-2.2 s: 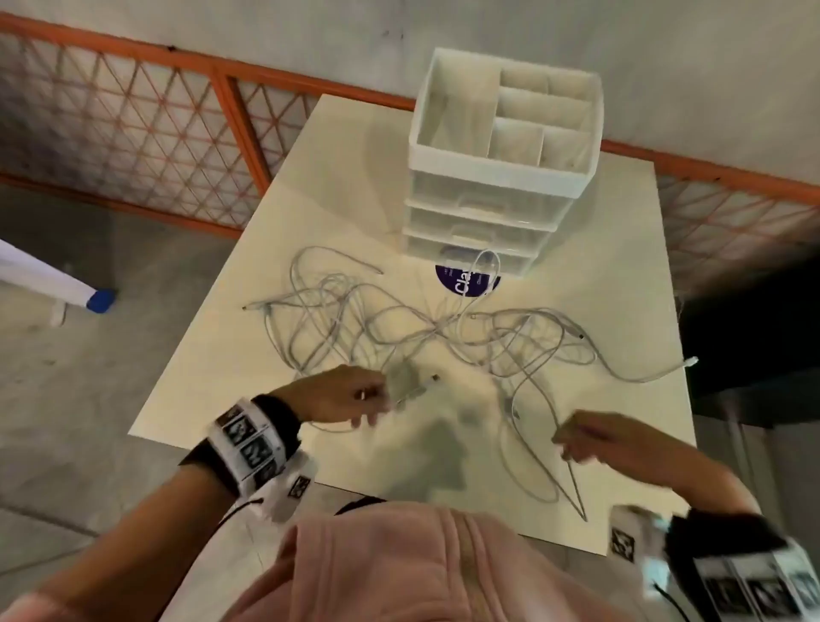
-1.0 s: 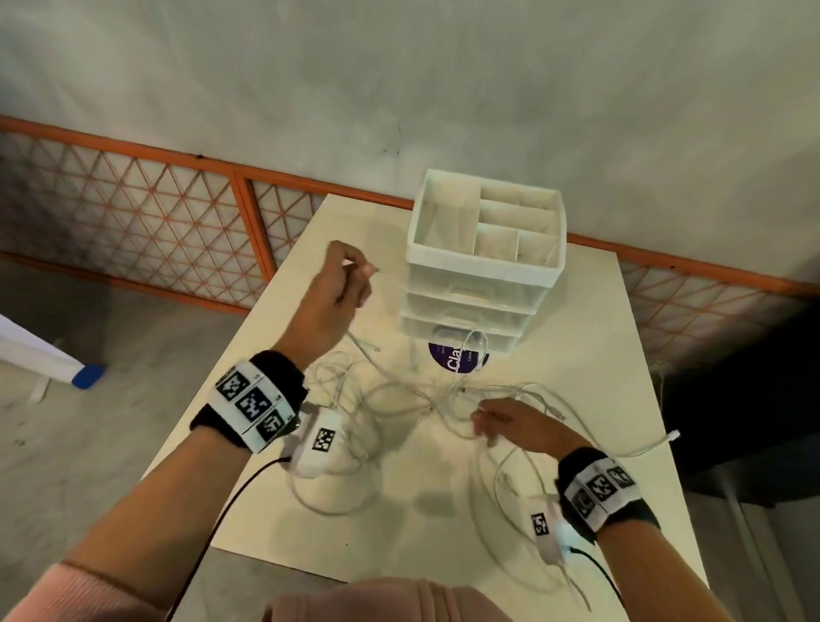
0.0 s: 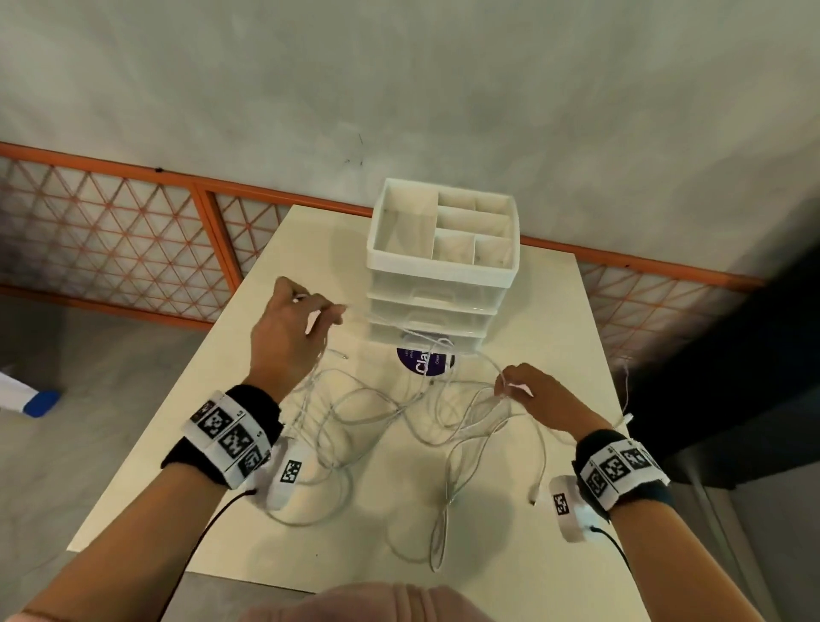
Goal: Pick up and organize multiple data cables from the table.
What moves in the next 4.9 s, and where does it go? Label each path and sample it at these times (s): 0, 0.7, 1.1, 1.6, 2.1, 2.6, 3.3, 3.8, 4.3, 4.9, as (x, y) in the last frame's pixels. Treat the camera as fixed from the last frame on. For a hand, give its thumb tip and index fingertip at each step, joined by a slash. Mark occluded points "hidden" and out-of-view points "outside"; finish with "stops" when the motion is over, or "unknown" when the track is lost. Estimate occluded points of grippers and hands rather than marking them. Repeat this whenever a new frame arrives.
bunch of white data cables: (407, 408) (421, 398) (405, 409) (396, 413) (407, 409) (395, 411) (423, 402) (404, 416) (393, 416) (405, 413)
left hand: (337, 307)/(332, 314) (407, 321)/(410, 328) (352, 363)/(356, 375) (389, 368)/(396, 376) (396, 401)/(396, 425) (384, 414)/(385, 416) (415, 347)/(418, 355) (417, 333)/(423, 349) (351, 285)/(346, 313) (394, 330)/(384, 346)
right hand: (507, 388)/(497, 395) (460, 329)/(440, 325) (512, 453)/(519, 472) (412, 423)/(407, 408) (441, 366)/(429, 370) (503, 418)/(509, 419) (423, 373)/(421, 374) (380, 399)/(388, 400) (436, 390)/(444, 388) (443, 403)/(443, 368)

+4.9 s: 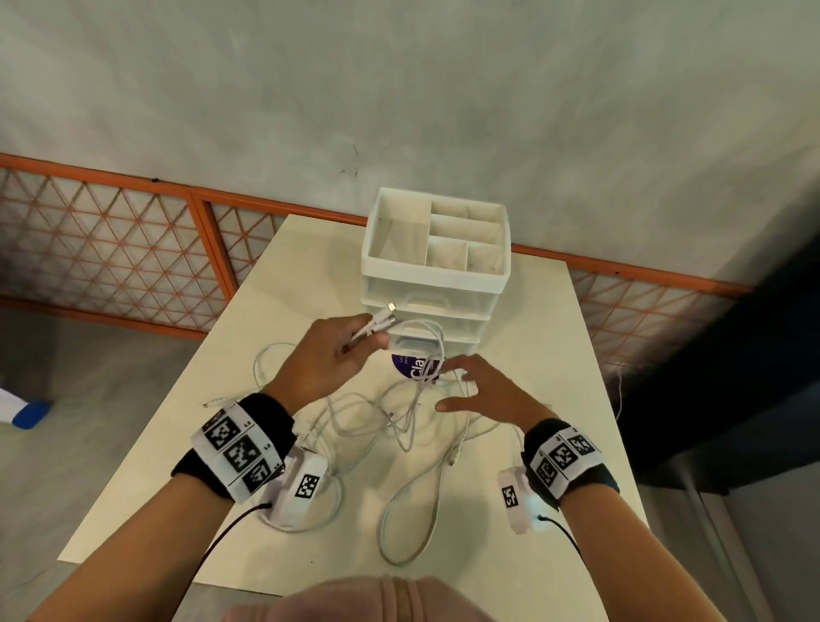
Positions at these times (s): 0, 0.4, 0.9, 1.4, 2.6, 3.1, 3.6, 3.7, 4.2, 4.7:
bunch of white data cables: (400, 417) (404, 413) (389, 412) (401, 415) (400, 429) (391, 433) (394, 445) (393, 444) (384, 462) (389, 450)
left hand: (388, 334)/(378, 349) (384, 331)/(377, 348) (301, 281)/(306, 297) (411, 334)/(419, 286) (339, 253)/(351, 283) (303, 329)/(293, 344) (345, 399)/(317, 409) (348, 420)/(320, 425) (343, 467)/(331, 464) (360, 420)/(347, 430)
right hand: (437, 407)/(437, 373) (453, 364)/(436, 350) (431, 375)/(436, 383) (416, 339)/(427, 364) (452, 381)/(453, 395) (486, 301)/(495, 306) (491, 481)/(500, 468) (501, 516)/(499, 495) (461, 446)/(467, 433) (468, 353)/(459, 353)

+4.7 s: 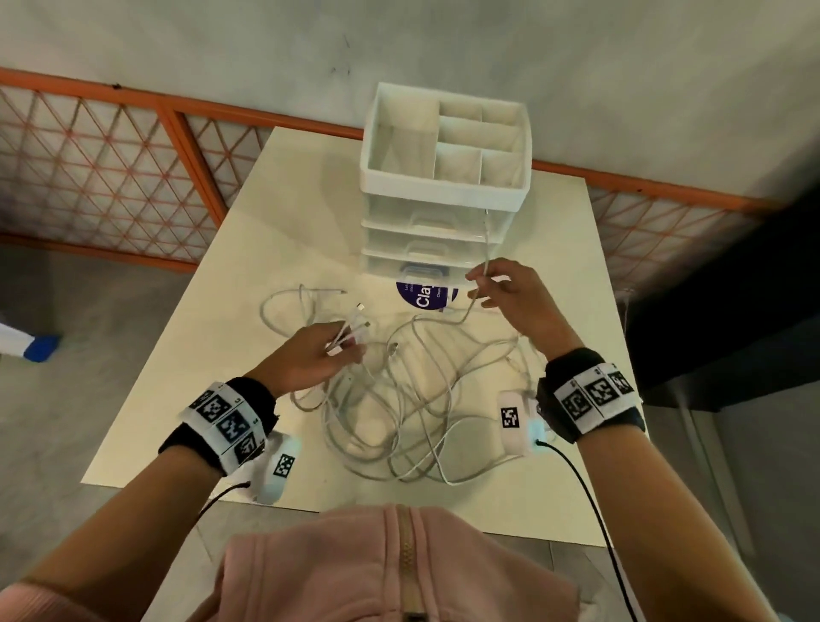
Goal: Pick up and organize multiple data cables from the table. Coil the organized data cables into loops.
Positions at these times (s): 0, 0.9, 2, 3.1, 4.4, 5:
bunch of white data cables: (397, 378) (393, 364) (405, 363) (404, 371) (423, 331) (403, 418)
left hand: (366, 349)/(354, 359) (266, 225)/(263, 259) (343, 279)/(317, 276) (393, 241)/(379, 281) (329, 272)/(319, 296) (330, 449)/(301, 447)
right hand: (480, 278)/(470, 278) (468, 305)/(474, 322) (503, 238)/(503, 251) (411, 356)/(412, 282) (495, 326)/(519, 338) (471, 411)/(493, 430)

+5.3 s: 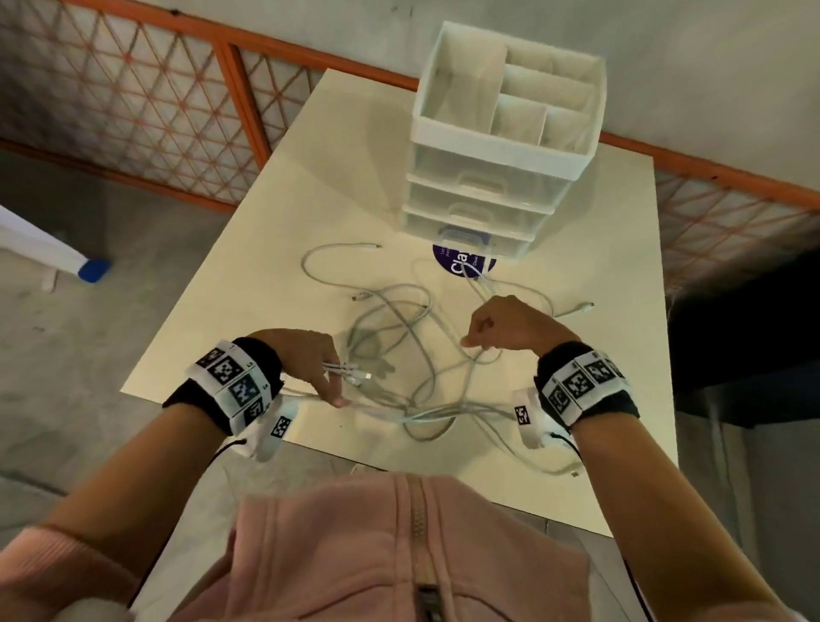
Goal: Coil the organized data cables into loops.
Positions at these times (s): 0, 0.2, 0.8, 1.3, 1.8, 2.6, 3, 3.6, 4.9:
bunch of white data cables: (404, 378) (400, 374) (394, 359) (401, 329) (422, 320) (427, 336) (437, 343) (432, 343) (439, 319)
left hand: (346, 404)/(333, 400) (361, 351)/(331, 371) (346, 297)/(305, 306) (353, 218)/(356, 244) (245, 169)/(250, 202) (330, 231)/(321, 246) (364, 283)/(331, 276) (377, 305)/(344, 313) (408, 221)/(405, 230)
right hand: (464, 346)/(472, 344) (416, 307)/(417, 310) (431, 256)/(425, 255) (360, 264)/(361, 253) (473, 250)/(500, 289) (516, 215)/(525, 255) (536, 212)/(545, 239) (510, 385)/(508, 374) (419, 161)/(421, 166)

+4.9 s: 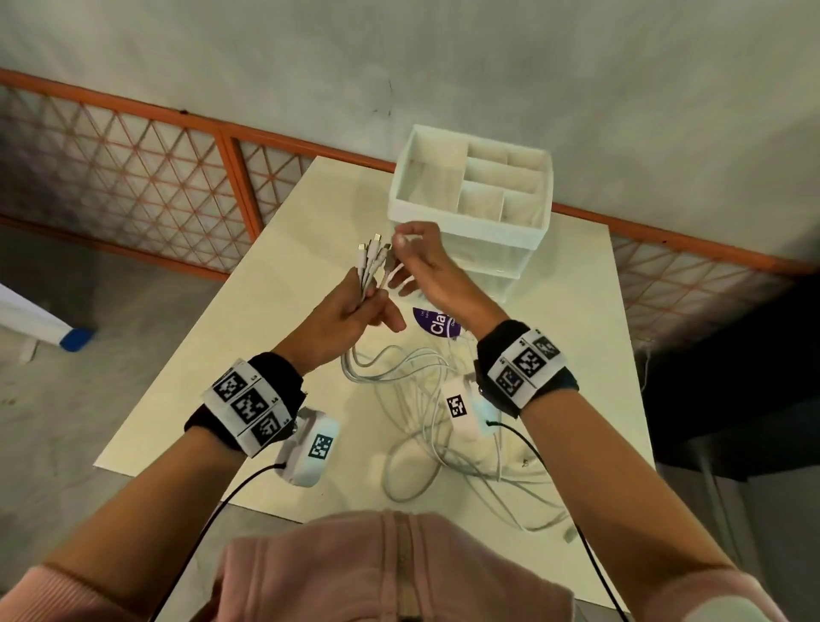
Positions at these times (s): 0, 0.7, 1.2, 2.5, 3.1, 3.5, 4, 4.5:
bunch of white data cables: (416, 378) (431, 381) (450, 383) (467, 385) (467, 390) (464, 424) (442, 403) (433, 394)
left hand: (385, 289)/(382, 298) (380, 264)/(364, 274) (407, 275)/(404, 294) (420, 276)/(415, 295) (422, 333)/(417, 342) (409, 411)/(383, 404) (416, 344)/(384, 347) (408, 315)/(381, 321)
right hand: (393, 239)/(396, 242) (395, 307)/(410, 316) (436, 285)/(433, 303) (511, 331)/(520, 349) (587, 290)/(569, 300) (558, 452)/(544, 454) (482, 344)/(472, 336) (458, 320)/(454, 315)

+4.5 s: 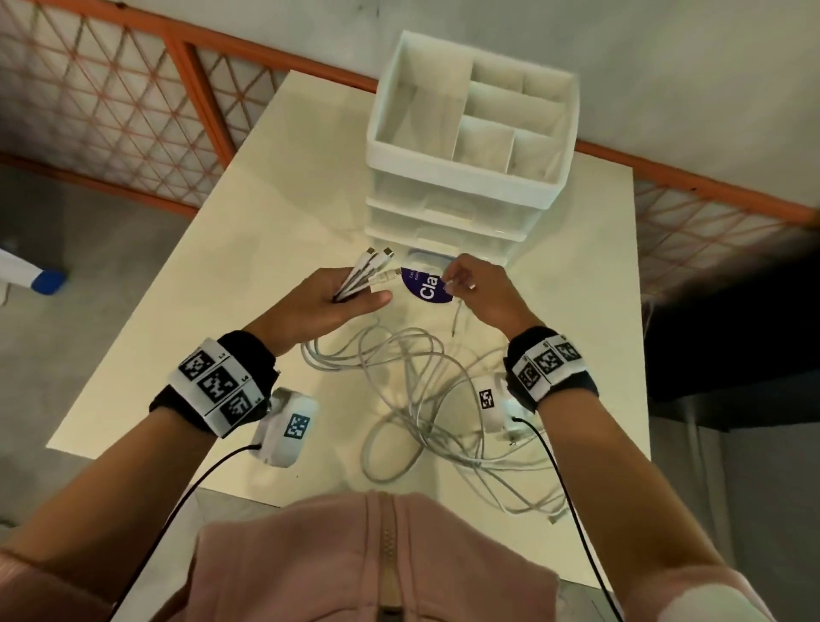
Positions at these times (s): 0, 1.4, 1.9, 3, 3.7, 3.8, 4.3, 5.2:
bunch of white data cables: (416, 378) (412, 392) (427, 398) (413, 376) (425, 368) (427, 371) (433, 378) (431, 369)
left hand: (387, 294)/(353, 302) (172, 58)/(211, 138) (462, 304)/(475, 273) (396, 302)/(362, 313) (421, 263)/(422, 292) (425, 259)/(430, 289) (437, 265)/(450, 291) (448, 256)/(454, 288)
right hand: (450, 289)/(445, 283) (542, 335)/(561, 363) (482, 301)/(458, 320) (457, 340)/(449, 328) (473, 288)/(468, 282) (470, 293)/(472, 278) (456, 280)/(468, 234) (450, 256)/(439, 229)

